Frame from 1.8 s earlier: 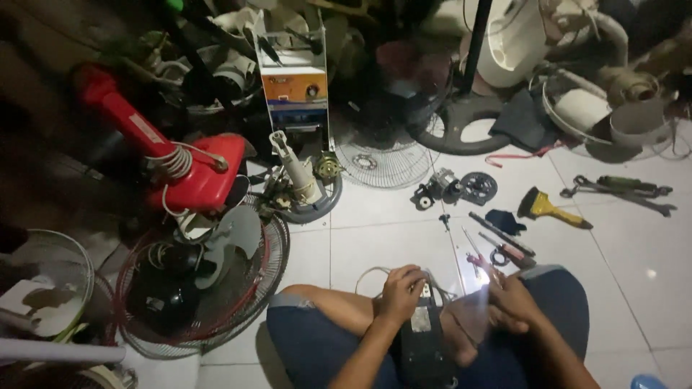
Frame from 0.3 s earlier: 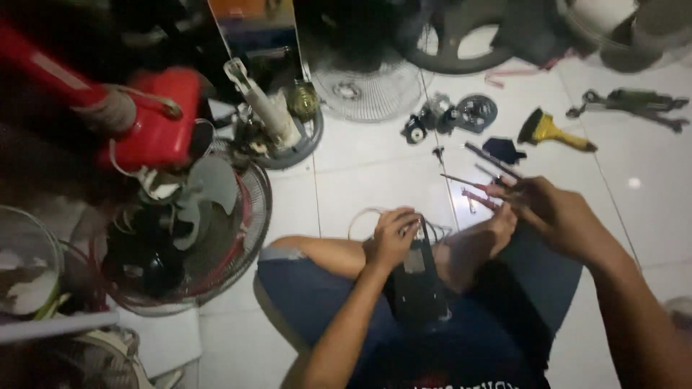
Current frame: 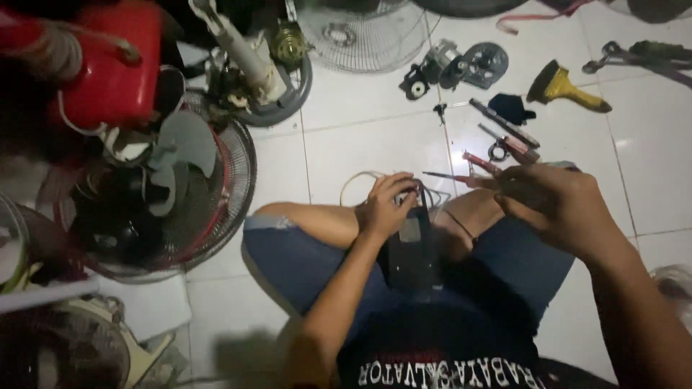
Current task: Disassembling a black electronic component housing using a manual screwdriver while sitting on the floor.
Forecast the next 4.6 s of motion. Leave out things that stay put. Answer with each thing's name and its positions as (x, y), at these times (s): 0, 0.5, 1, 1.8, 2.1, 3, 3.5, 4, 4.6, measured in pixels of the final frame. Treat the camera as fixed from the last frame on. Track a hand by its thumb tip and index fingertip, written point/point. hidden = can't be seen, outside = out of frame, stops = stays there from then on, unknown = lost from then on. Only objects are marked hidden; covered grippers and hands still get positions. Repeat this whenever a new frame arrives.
screwdriver with clear reddish handle: (476, 183) (472, 186) (464, 184) (463, 185) (455, 184) (441, 187) (440, 186) (440, 186) (447, 183)
right hand: (502, 206)/(505, 178) (487, 207)/(488, 175) (473, 201)/(472, 175) (471, 203)/(469, 182) (465, 201)/(453, 174) (449, 197)/(443, 171) (452, 200)/(443, 176) (453, 196)/(443, 171) (463, 192)/(456, 165)

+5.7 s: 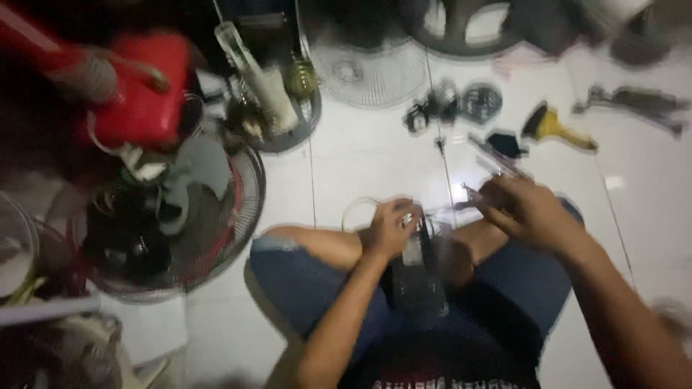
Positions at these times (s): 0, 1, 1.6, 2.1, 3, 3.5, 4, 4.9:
screwdriver with clear reddish handle: (471, 204) (487, 208) (488, 203) (475, 207) (467, 211) (463, 212) (447, 210) (446, 212)
left hand: (416, 217)/(416, 209) (428, 219)/(426, 215) stops
right hand: (481, 211)/(485, 199) (508, 208)/(510, 209) (506, 210)/(506, 207) (506, 227)/(503, 200) (471, 228)/(483, 213) (476, 229)/(481, 197) (450, 224)/(457, 206) (463, 223)/(458, 203)

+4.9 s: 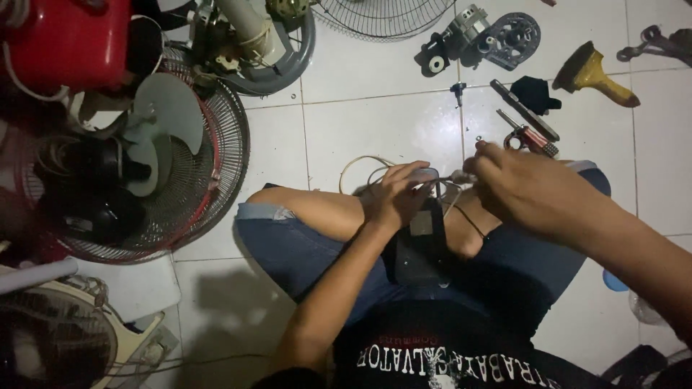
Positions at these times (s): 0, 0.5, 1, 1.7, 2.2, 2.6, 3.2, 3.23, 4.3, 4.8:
screwdriver with clear reddish handle: (463, 178) (470, 177) (466, 183) (458, 188) (472, 186) (473, 190) (478, 186) (478, 186) (473, 193) (474, 186)
left hand: (431, 186)/(432, 178) (429, 189)/(435, 181) (431, 190)/(419, 165) (433, 191)/(423, 172) stops
right hand: (482, 193)/(478, 168) (477, 184)/(477, 164) (481, 203)/(473, 176) (494, 195)/(467, 173) (487, 191)/(477, 146) (489, 202)/(487, 189) (493, 191)/(492, 172) (494, 197)/(487, 176) (507, 207)/(482, 201) (510, 202)/(474, 180)

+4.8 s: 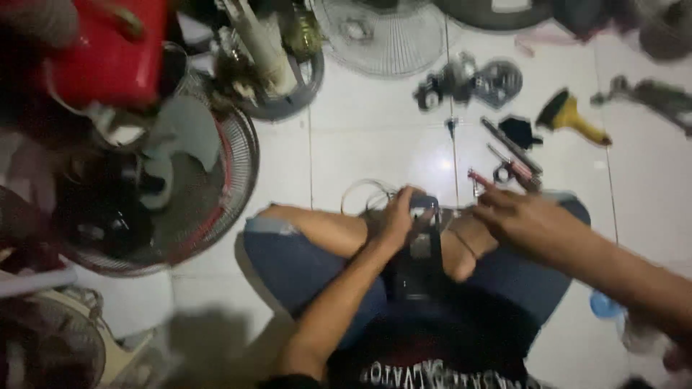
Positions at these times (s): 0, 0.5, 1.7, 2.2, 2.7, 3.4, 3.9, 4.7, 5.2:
screwdriver with clear reddish handle: (471, 211) (476, 208) (456, 219) (455, 213) (448, 219) (453, 212) (459, 212) stops
left hand: (433, 213)/(423, 196) (434, 202)/(440, 190) (427, 206)/(430, 200) (431, 206)/(433, 200) (429, 211)/(433, 206) (427, 206)/(436, 197) (430, 210)/(430, 201) (427, 211)/(431, 202) (433, 214)/(435, 209)
right hand: (504, 226)/(471, 205) (478, 202)/(475, 205) (469, 226)/(456, 214) (466, 217)/(472, 213) (454, 216)/(448, 206) (466, 218)/(463, 216) (477, 220)/(472, 217) (480, 219)/(470, 210) (483, 220)/(468, 204)

